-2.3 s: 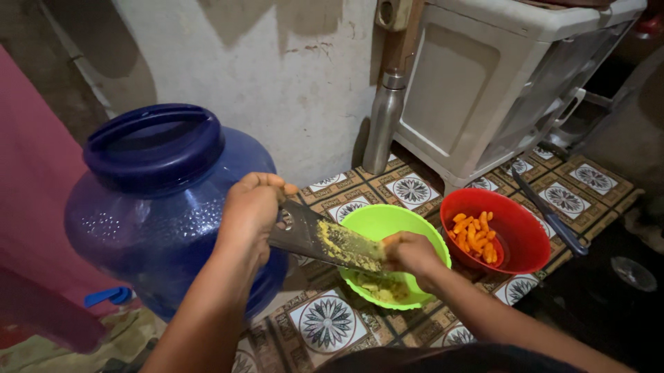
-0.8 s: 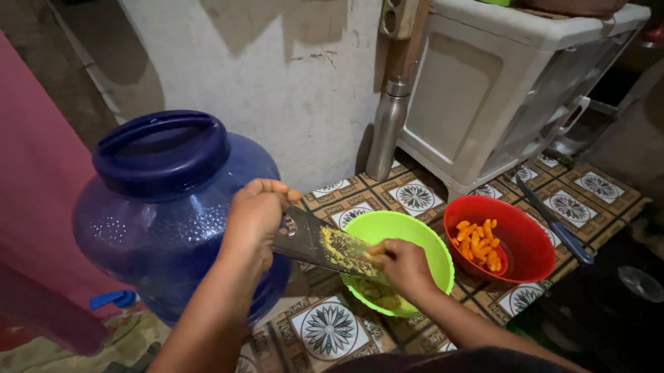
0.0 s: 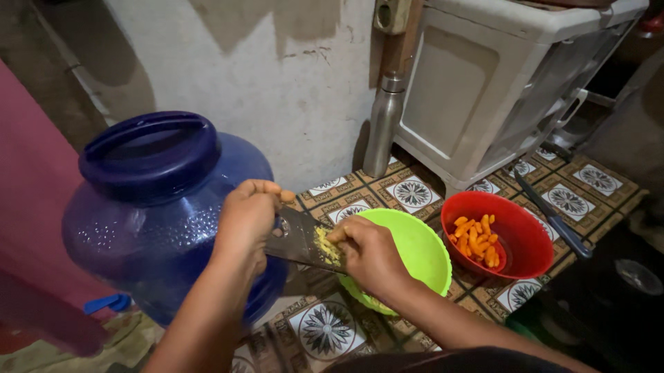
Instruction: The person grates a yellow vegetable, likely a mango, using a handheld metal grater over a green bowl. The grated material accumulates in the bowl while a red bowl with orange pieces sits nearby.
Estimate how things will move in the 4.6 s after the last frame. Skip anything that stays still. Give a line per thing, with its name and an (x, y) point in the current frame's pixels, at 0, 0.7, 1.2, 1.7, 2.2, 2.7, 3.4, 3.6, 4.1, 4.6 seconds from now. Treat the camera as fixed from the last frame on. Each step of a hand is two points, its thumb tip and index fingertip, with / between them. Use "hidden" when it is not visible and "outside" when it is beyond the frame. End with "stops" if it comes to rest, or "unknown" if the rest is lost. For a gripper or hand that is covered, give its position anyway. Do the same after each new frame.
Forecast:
small yellow vegetable piece: (331, 238) (375, 251) (371, 255) (372, 252) (369, 252) (375, 256) (364, 249) (347, 243) (336, 238) (338, 239)
right hand: (345, 247)/(340, 245) (379, 253)/(374, 256) (380, 255)/(375, 259) (379, 251)/(374, 253) (374, 248)/(372, 251) (381, 255)/(378, 259) (371, 251)/(370, 253) (360, 248)/(357, 249) (353, 246)/(346, 244) (353, 248)/(346, 246)

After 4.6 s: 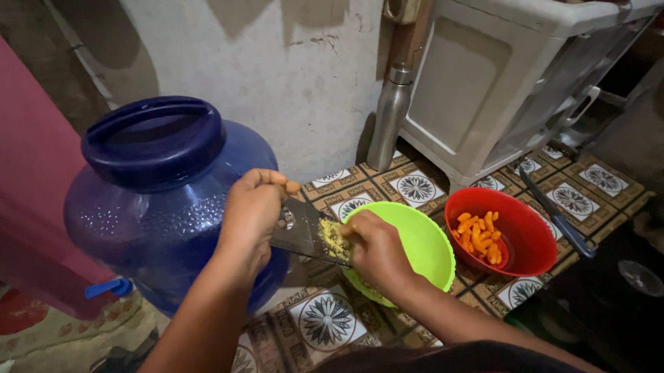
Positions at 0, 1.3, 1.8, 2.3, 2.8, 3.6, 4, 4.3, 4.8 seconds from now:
small yellow vegetable piece: (341, 230) (372, 241) (372, 243) (376, 247) (375, 245) (347, 233) (383, 245) (362, 226) (347, 236)
right hand: (357, 239)/(349, 237) (376, 242)/(373, 242) (373, 242)/(373, 242) (377, 246)/(376, 246) (379, 245)/(374, 243) (361, 241)/(358, 240) (384, 255)/(385, 251) (364, 227)/(362, 226) (347, 242)/(349, 247)

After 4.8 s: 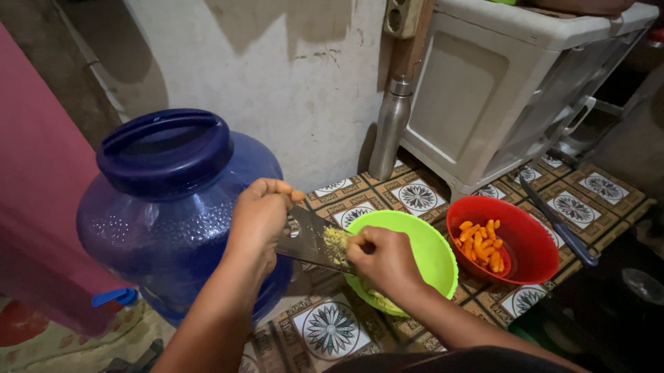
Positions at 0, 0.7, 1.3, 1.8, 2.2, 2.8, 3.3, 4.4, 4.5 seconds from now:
small yellow vegetable piece: (352, 242) (353, 239) (353, 239) (400, 266) (398, 252) (371, 245) (351, 235) (363, 246) (381, 256)
right hand: (352, 249)/(354, 254) (353, 237)/(358, 239) (358, 245)/(360, 249) (402, 266)/(407, 266) (401, 250)/(400, 247) (375, 244)/(371, 243) (359, 243)/(354, 238) (370, 252)/(368, 250) (380, 255)/(376, 253)

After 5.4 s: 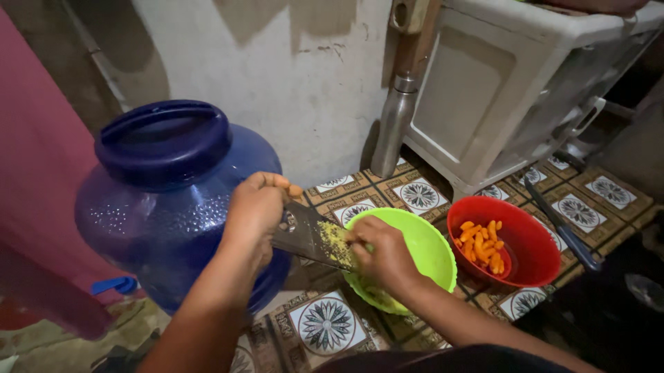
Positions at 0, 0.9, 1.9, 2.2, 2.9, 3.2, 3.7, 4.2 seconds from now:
small yellow vegetable piece: (348, 237) (342, 233) (352, 235) (373, 249) (367, 246) (370, 248) (373, 248) (367, 249)
right hand: (362, 246)/(359, 243) (358, 244)/(354, 239) (357, 240)/(351, 238) (375, 247)/(372, 247) (371, 249)/(368, 248) (371, 248)/(368, 247) (378, 249)/(373, 246) (372, 248)/(365, 248)

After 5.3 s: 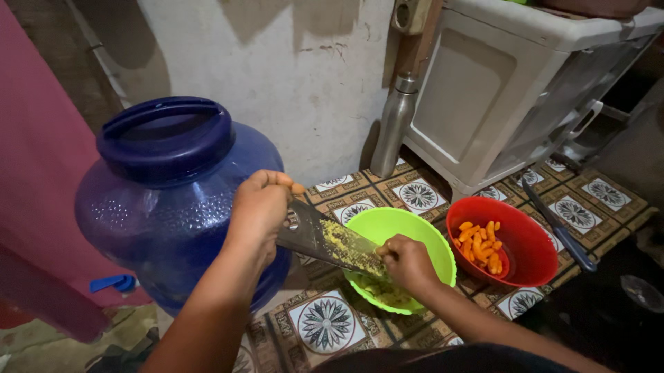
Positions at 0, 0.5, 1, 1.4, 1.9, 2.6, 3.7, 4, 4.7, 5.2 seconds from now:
small yellow vegetable piece: (379, 253) (380, 254) (382, 254) (352, 239) (346, 239) (377, 252) (375, 251) (364, 244) (366, 249) (369, 251)
right hand: (381, 252)/(375, 251) (379, 252)/(376, 251) (383, 253)/(378, 254) (365, 246)/(358, 245) (363, 249)/(354, 247) (381, 251)/(376, 256) (378, 249)/(375, 249) (376, 248)/(367, 249) (371, 248)/(366, 245) (370, 252)/(369, 255)

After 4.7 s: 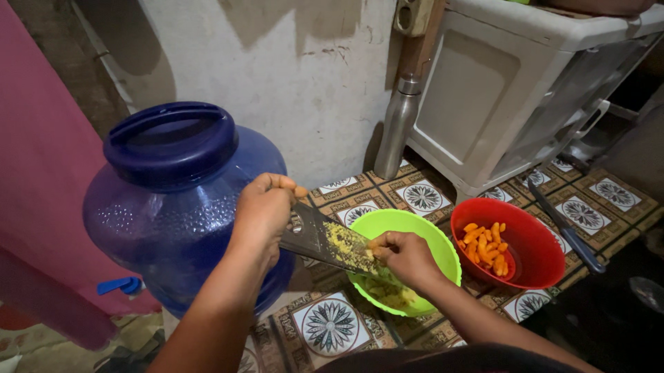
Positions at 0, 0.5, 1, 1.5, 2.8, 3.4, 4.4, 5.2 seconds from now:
small yellow vegetable piece: (370, 252) (374, 254) (373, 251) (378, 254) (356, 240) (376, 253) (377, 250) (372, 248)

